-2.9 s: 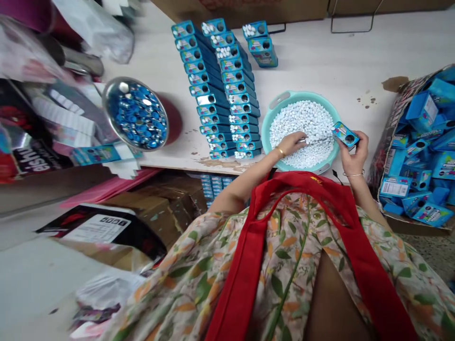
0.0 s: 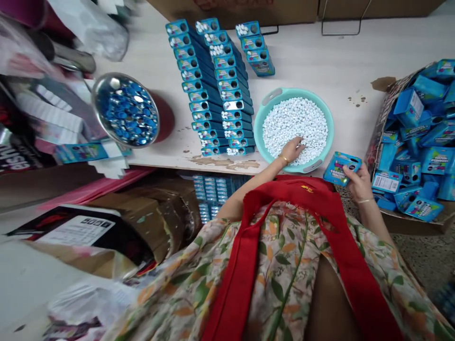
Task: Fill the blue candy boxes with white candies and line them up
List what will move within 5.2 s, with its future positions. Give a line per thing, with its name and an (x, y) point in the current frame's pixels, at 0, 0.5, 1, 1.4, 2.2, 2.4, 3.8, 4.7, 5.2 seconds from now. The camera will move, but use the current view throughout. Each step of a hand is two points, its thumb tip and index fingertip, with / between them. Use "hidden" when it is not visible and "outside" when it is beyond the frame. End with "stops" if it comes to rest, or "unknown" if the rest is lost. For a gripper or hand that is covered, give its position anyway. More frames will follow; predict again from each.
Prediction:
narrow metal scoop: (300, 144) (293, 139) (307, 136) (284, 130) (303, 132) (307, 131) (309, 130) (303, 132) (308, 130)
blue candy box: (342, 169) (317, 143) (314, 136) (332, 129) (314, 130) (314, 131) (313, 131) (339, 124) (313, 130)
left hand: (303, 146)/(305, 141) (284, 143)/(291, 139) (296, 135)/(298, 137) (281, 135)/(282, 134) (289, 136)/(292, 131) (293, 131)/(297, 134) (300, 135)/(301, 137) (291, 139)/(293, 134) (295, 131)/(296, 134)
right hand: (343, 167)/(348, 161) (312, 150)/(317, 139) (315, 144)/(315, 133) (328, 137)/(336, 125) (315, 138)/(314, 126) (314, 139)/(313, 127) (314, 139)/(313, 127) (334, 133)/(342, 120) (316, 138)/(315, 126)

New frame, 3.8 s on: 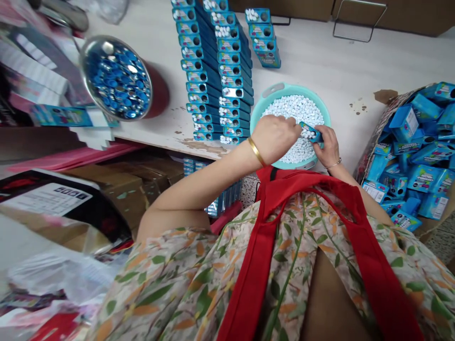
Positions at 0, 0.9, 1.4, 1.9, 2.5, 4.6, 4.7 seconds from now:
narrow metal scoop: (305, 132) (301, 133) (304, 131) (284, 134) (296, 132) (275, 101) (273, 138)
blue candy box: (311, 133) (337, 130) (311, 132) (329, 133) (327, 132) (268, 58) (268, 58)
blue candy box: hidden hidden hidden hidden hidden (412, 122) (375, 132)
left hand: (295, 135)/(296, 137) (288, 138)/(291, 132) (291, 130)/(292, 133) (274, 138)/(277, 135) (282, 138)/(284, 132) (264, 108)/(266, 101) (264, 139)/(266, 136)
right hand: (310, 141)/(311, 129) (330, 138)/(340, 127) (312, 141)/(312, 128) (324, 141)/(330, 128) (322, 140)/(330, 129) (412, 127)/(446, 121) (379, 133)/(394, 124)

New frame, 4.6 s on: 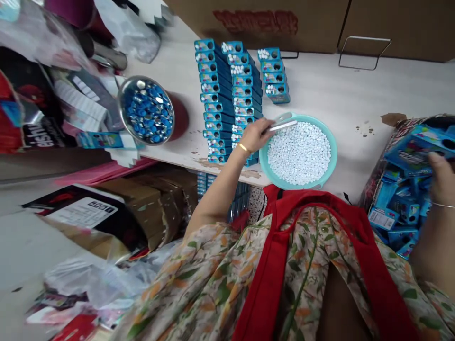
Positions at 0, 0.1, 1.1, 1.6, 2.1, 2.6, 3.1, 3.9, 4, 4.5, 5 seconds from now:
narrow metal scoop: (283, 125) (280, 157) (305, 157) (313, 161) (294, 148) (306, 155) (312, 160) (312, 159) (310, 159) (314, 161) (299, 141)
blue candy box: (421, 150) (382, 158) (335, 160) (320, 159) (341, 153) (337, 154) (320, 157) (344, 151) (341, 153) (318, 156) (342, 152)
left hand: (272, 132)/(274, 124) (272, 160)/(274, 156) (292, 164)/(296, 154) (299, 162)/(302, 163) (289, 152)/(292, 150) (294, 160)/(295, 154) (303, 161)/(305, 161) (302, 163)/(303, 159) (297, 164)/(299, 159) (303, 162)/(304, 165) (292, 146)/(295, 145)
right hand: (421, 155)/outside (386, 161)/(402, 150) (331, 168)/(336, 156) (320, 167)/(319, 155) (338, 163)/(344, 150) (336, 163)/(340, 151) (321, 165)/(320, 153) (341, 161)/(351, 150) (338, 163)/(346, 151) (321, 166)/(320, 154) (339, 163)/(346, 152)

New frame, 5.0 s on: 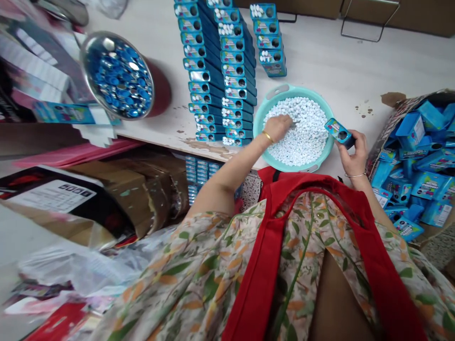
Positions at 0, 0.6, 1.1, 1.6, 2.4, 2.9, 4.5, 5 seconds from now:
narrow metal scoop: (295, 123) (303, 136) (312, 130) (302, 140) (311, 141) (316, 146) (305, 139) (301, 139)
blue candy box: (340, 133) (329, 136) (323, 140) (342, 134) (315, 144) (323, 153) (272, 69) (272, 69)
left hand: (288, 128)/(291, 127) (291, 141)/(292, 135) (297, 130)/(296, 131) (302, 144)/(305, 141) (298, 145)/(299, 154) (306, 152)/(311, 144) (304, 144)/(305, 139) (291, 146)/(294, 138)
right hand: (337, 144)/(344, 132) (328, 145)/(331, 133) (321, 147)/(322, 134) (339, 144)/(346, 134) (314, 150)/(312, 138) (310, 157)/(310, 147) unknown

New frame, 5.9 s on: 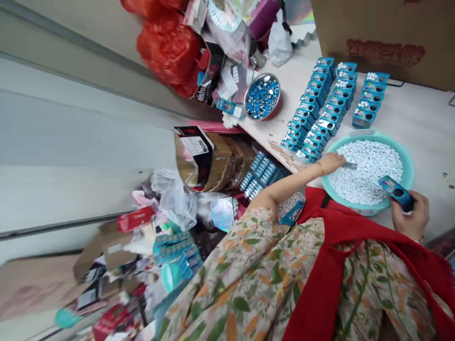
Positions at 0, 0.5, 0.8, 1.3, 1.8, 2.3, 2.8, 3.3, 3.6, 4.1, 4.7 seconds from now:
narrow metal scoop: (350, 165) (374, 182) (366, 179) (376, 184) (362, 173) (368, 177) (384, 180) (358, 178) (370, 182) (384, 184) (358, 168)
blue candy box: (396, 192) (393, 191) (391, 190) (380, 188) (413, 191) (394, 190) (388, 190) (411, 191) (414, 193) (385, 187) (415, 191)
left hand: (342, 163)/(343, 166) (360, 182)/(364, 179) (350, 178)/(355, 176) (363, 178)/(360, 181) (356, 175)/(360, 175) (356, 175)/(361, 172) (369, 171)/(364, 175) (354, 181)/(359, 180) (358, 181)/(361, 178) (373, 177)/(373, 181) (351, 170)/(353, 171)

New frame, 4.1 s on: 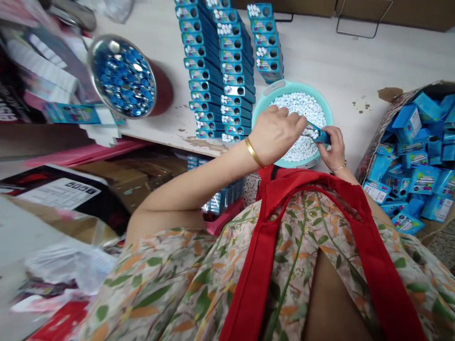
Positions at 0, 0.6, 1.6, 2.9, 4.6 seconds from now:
narrow metal scoop: (310, 131) (295, 126) (311, 132) (269, 81) (324, 138)
blue candy box: (318, 134) (338, 125) (318, 134) (266, 85) (276, 83)
teal basin of white candies: (292, 125) (292, 125) (292, 125) hidden (322, 122)
left hand: (297, 128)/(300, 132) (289, 131)/(292, 131) (296, 127)/(296, 133) (266, 96)/(259, 78) (321, 143)/(323, 139)
right hand: (316, 142)/(319, 131) (335, 136)/(345, 127) (316, 142)/(319, 131) unknown

